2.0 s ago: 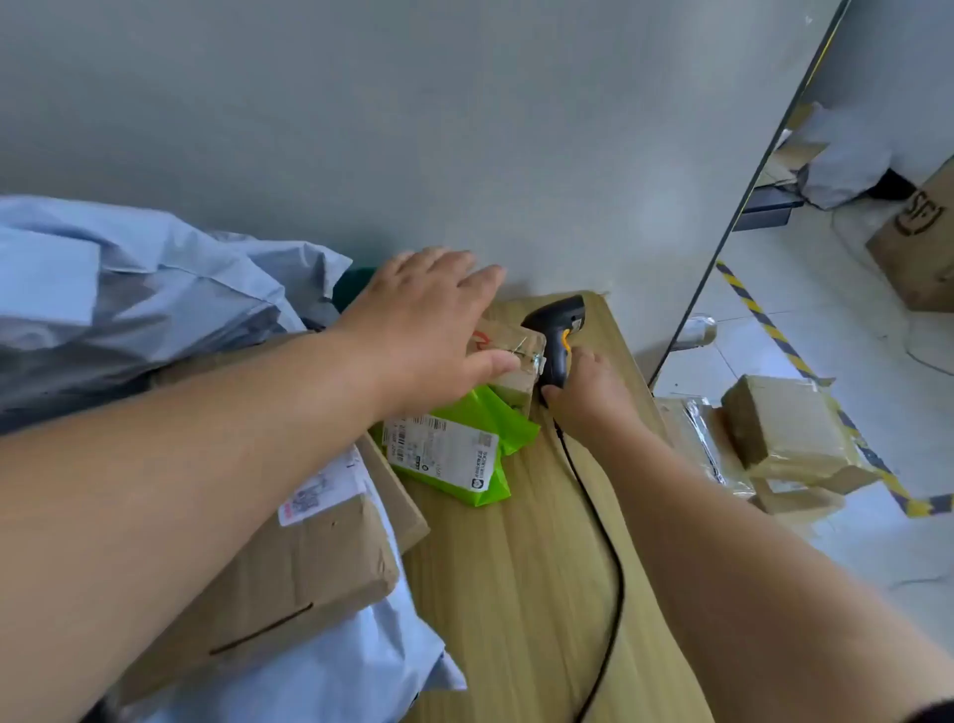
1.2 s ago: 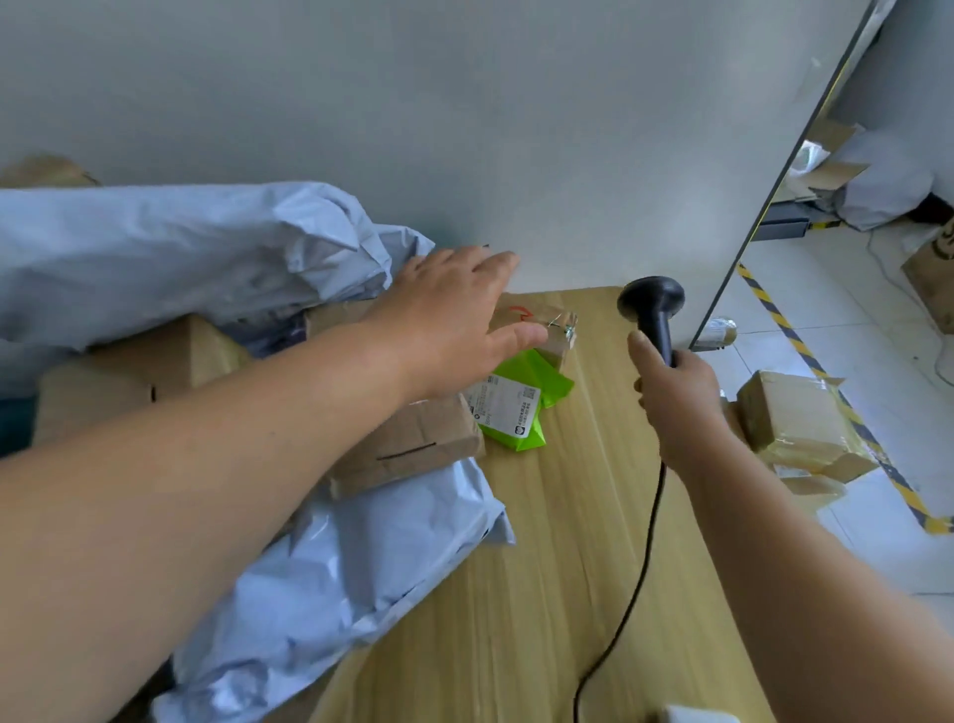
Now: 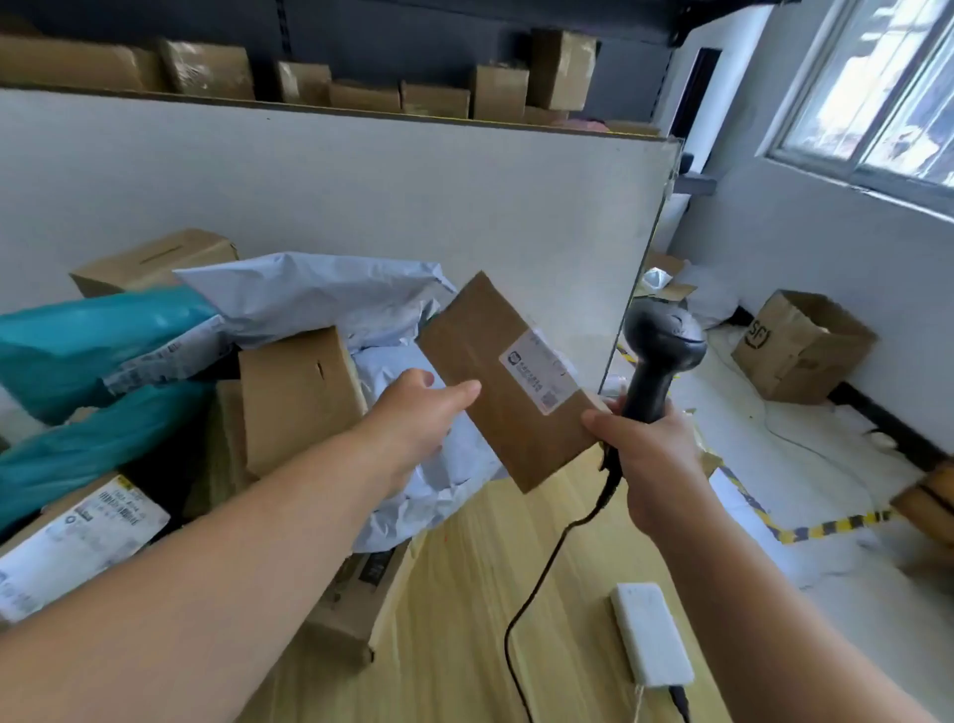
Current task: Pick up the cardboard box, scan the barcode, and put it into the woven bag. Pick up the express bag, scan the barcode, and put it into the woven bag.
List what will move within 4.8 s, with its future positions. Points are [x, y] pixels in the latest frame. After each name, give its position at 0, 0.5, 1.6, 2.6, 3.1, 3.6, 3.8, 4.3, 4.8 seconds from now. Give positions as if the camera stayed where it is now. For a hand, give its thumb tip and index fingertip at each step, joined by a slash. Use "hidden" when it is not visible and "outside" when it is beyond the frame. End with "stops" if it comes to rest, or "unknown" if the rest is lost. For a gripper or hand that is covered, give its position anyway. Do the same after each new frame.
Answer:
black barcode scanner: [653, 370] [549, 499] outside outside outside outside outside outside outside
flat cardboard box with handwriting: [510, 380] [296, 534] outside outside outside outside outside hidden hidden
left hand: [474, 376]/[435, 371] [153, 419]/[209, 475] outside outside outside outside outside outside outside
right hand: [580, 415]/[607, 402] [443, 631]/[463, 561] outside outside outside outside outside outside outside

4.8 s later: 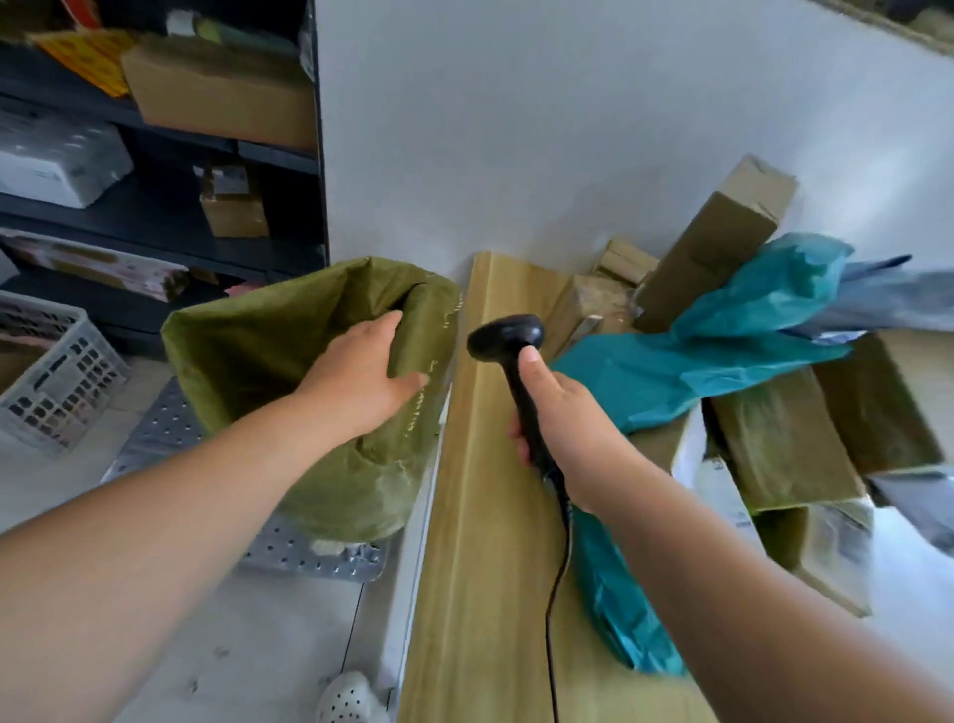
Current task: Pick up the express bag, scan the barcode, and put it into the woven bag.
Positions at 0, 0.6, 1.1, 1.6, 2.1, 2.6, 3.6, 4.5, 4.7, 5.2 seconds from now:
black barcode scanner: [517, 380] [857, 480] outside outside outside outside [475, 312] [318, 172] [315, 195] [364, 277]
teal express bag: [772, 286] [772, 286] [811, 284] [924, 250] [913, 349] [739, 355] [201, 426] [221, 254] [228, 262] [287, 301]
left hand: [430, 371]/[398, 298] [755, 408]/[710, 315] [803, 303]/[784, 275] [872, 249]/[891, 238] [893, 295]/outside outside [201, 329]/[208, 316] [265, 221]/[251, 213] [270, 237]/[258, 231] [301, 304]/[303, 297]
right hand: [525, 343]/[506, 391] [891, 467]/[819, 490] outside/[920, 456] outside outside [927, 338]/outside [421, 309]/[438, 361] [308, 121]/[307, 199] [311, 149]/[308, 209] [366, 244]/[357, 284]

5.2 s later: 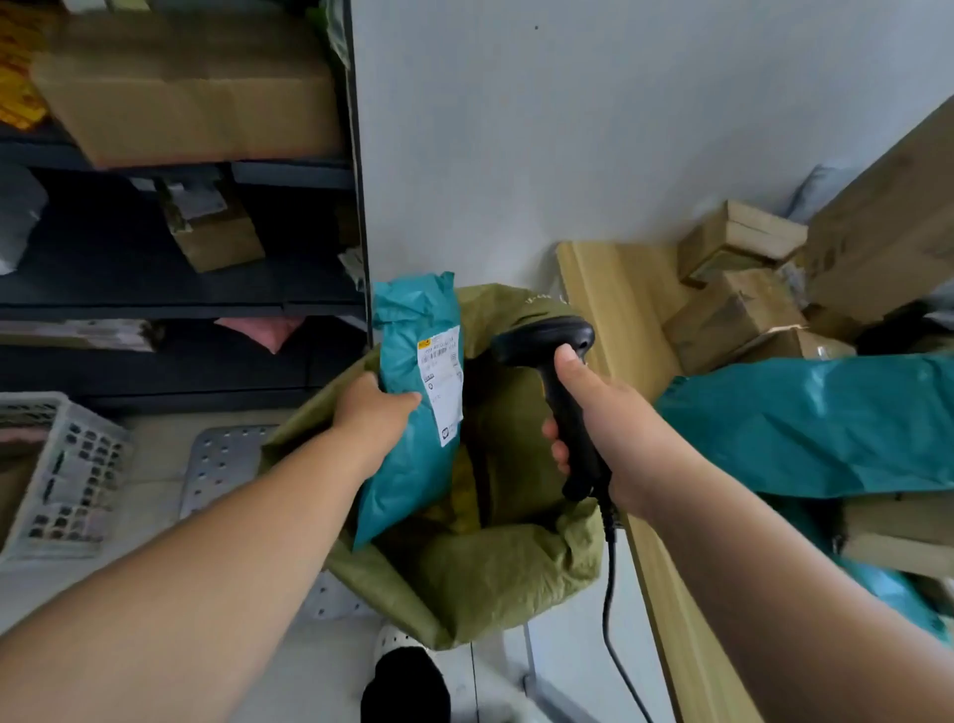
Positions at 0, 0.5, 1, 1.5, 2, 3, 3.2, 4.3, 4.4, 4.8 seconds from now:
black barcode scanner: [556, 385] [549, 421] [533, 422] [629, 428] outside outside outside outside outside outside
teal express bag: [414, 405] [430, 501] [419, 483] [429, 533] stops
long teal express bag: [812, 425] [812, 425] [812, 425] [812, 425] [812, 425] [821, 396] [802, 416] [801, 441] [779, 402] [700, 347]
left hand: [419, 395]/[413, 383] [420, 470]/[424, 474] [426, 441]/[390, 431] [525, 413]/[496, 358] [880, 488]/[842, 375] [937, 331]/outside [932, 330]/[942, 318] [946, 437]/outside [910, 408]/[910, 373] [798, 359]/[795, 347]
right hand: [557, 344]/[537, 387] [547, 389]/[537, 425] [529, 391]/[518, 424] [631, 393]/[610, 432] outside outside outside outside outside outside

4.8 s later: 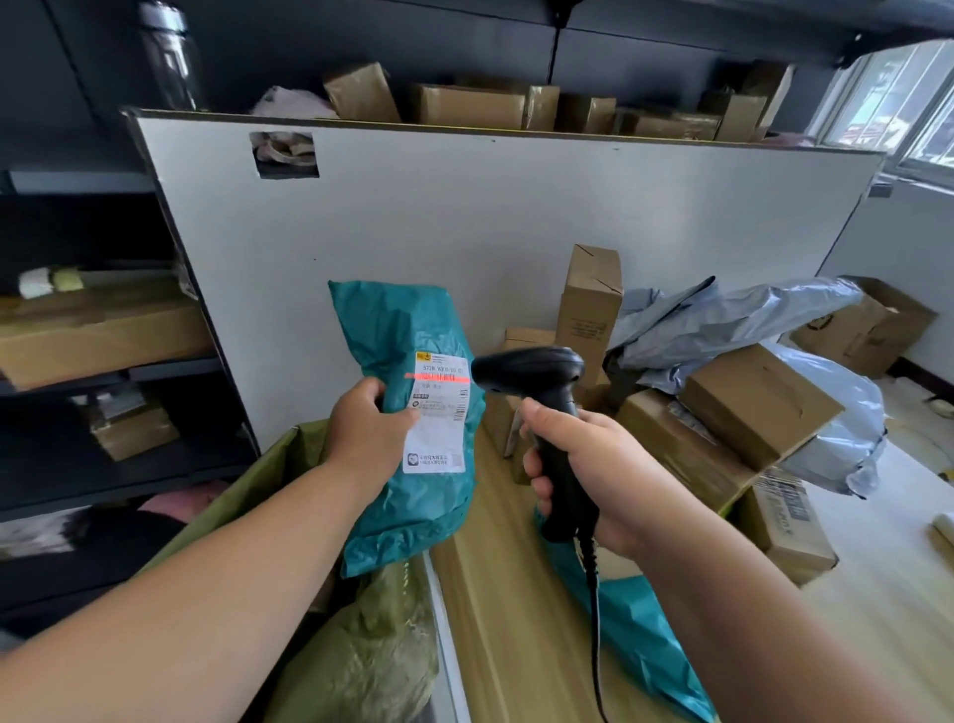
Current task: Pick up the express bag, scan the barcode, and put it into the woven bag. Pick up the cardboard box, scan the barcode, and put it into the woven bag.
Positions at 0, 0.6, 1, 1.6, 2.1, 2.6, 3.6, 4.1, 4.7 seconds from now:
black barcode scanner: [547, 414] [428, 412] [362, 447] [349, 483] [386, 481] [656, 521] [737, 501] [637, 435] [496, 415]
long teal express bag: [413, 422] [314, 428] [272, 500] [295, 580] [284, 522] stops
small cardboard box with white label: [614, 561] [614, 561] [614, 561] [614, 561] [614, 561] [614, 561] [634, 486] [488, 421] [377, 414]
left hand: [413, 411]/[406, 404] [306, 414]/[298, 411] [264, 498]/[257, 496] [283, 587]/[282, 583] [329, 509]/[318, 479] [556, 517]/[520, 485] [641, 545]/[599, 496] [491, 498]/[463, 436] [379, 490]/[348, 427]
right hand: [515, 405]/[518, 430] [402, 397]/[412, 420] [338, 440]/[349, 455] [329, 477]/[340, 496] [365, 476]/[373, 492] [616, 537]/[626, 539] [703, 499]/[706, 497] [607, 429]/[602, 454] [465, 400]/[470, 428]

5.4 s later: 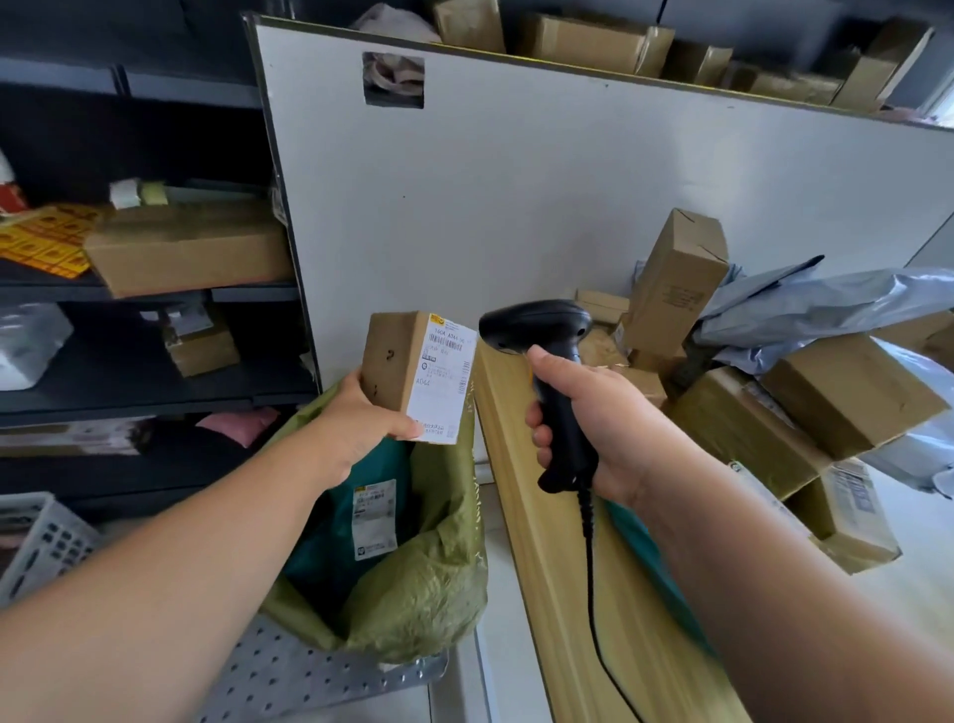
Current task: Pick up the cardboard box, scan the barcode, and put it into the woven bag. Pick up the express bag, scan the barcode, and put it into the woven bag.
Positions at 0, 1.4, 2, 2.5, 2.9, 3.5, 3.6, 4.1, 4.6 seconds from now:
black barcode scanner: [550, 370] [468, 443] [758, 545] [904, 625] [878, 616] [906, 570] [919, 557] [923, 485] [815, 433]
small cardboard box with white label: [419, 376] [384, 532] stops
rounded teal express bag: [653, 566] [653, 566] [653, 566] [653, 566] [674, 568] [691, 525] [681, 524] [653, 518] [674, 504]
left hand: [418, 438]/[389, 380] [389, 462]/[364, 441] [650, 534]/[627, 467] [683, 601]/[724, 538] [695, 557]/[695, 552] [679, 468]/[667, 488] [664, 462]/[662, 484] [640, 436]/[645, 450] [766, 454]/[756, 467]
right hand: [524, 350]/[532, 378] [446, 436]/[453, 452] [725, 540]/[733, 555] [869, 619]/[871, 636] [848, 613]/[846, 627] [864, 570]/[868, 582] [873, 555]/[879, 564] [857, 485]/[875, 476] [782, 490]/[800, 441]

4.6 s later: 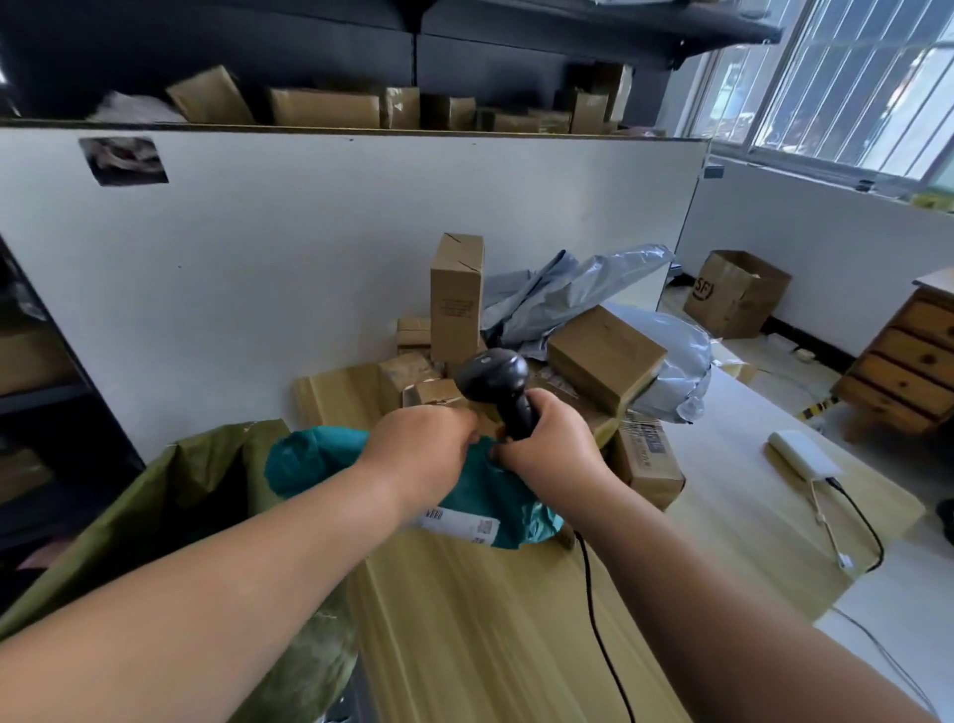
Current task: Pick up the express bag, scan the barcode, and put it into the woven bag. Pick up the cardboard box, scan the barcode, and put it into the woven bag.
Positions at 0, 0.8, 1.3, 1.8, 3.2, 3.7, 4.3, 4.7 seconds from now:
black barcode scanner: [505, 395] [553, 387] [539, 385] [481, 378] [246, 484] [252, 493] [389, 454] [591, 469]
rounded teal express bag: [447, 492] [474, 355] [459, 382] [347, 363] [160, 607] [172, 576] [197, 556] [197, 556]
left hand: [467, 424]/[466, 437] [430, 373]/[473, 392] [465, 441]/[478, 409] [383, 432]/[350, 394] [165, 590]/[136, 599] [187, 551]/[169, 549] [331, 457]/[320, 415] [525, 467]/[506, 421]
right hand: [488, 451]/[500, 405] [511, 418]/[513, 415] [497, 420]/[502, 396] [452, 380]/[457, 394] [220, 477]/[235, 498] [233, 487]/[243, 506] [369, 450]/[375, 462] [564, 480]/[572, 479]

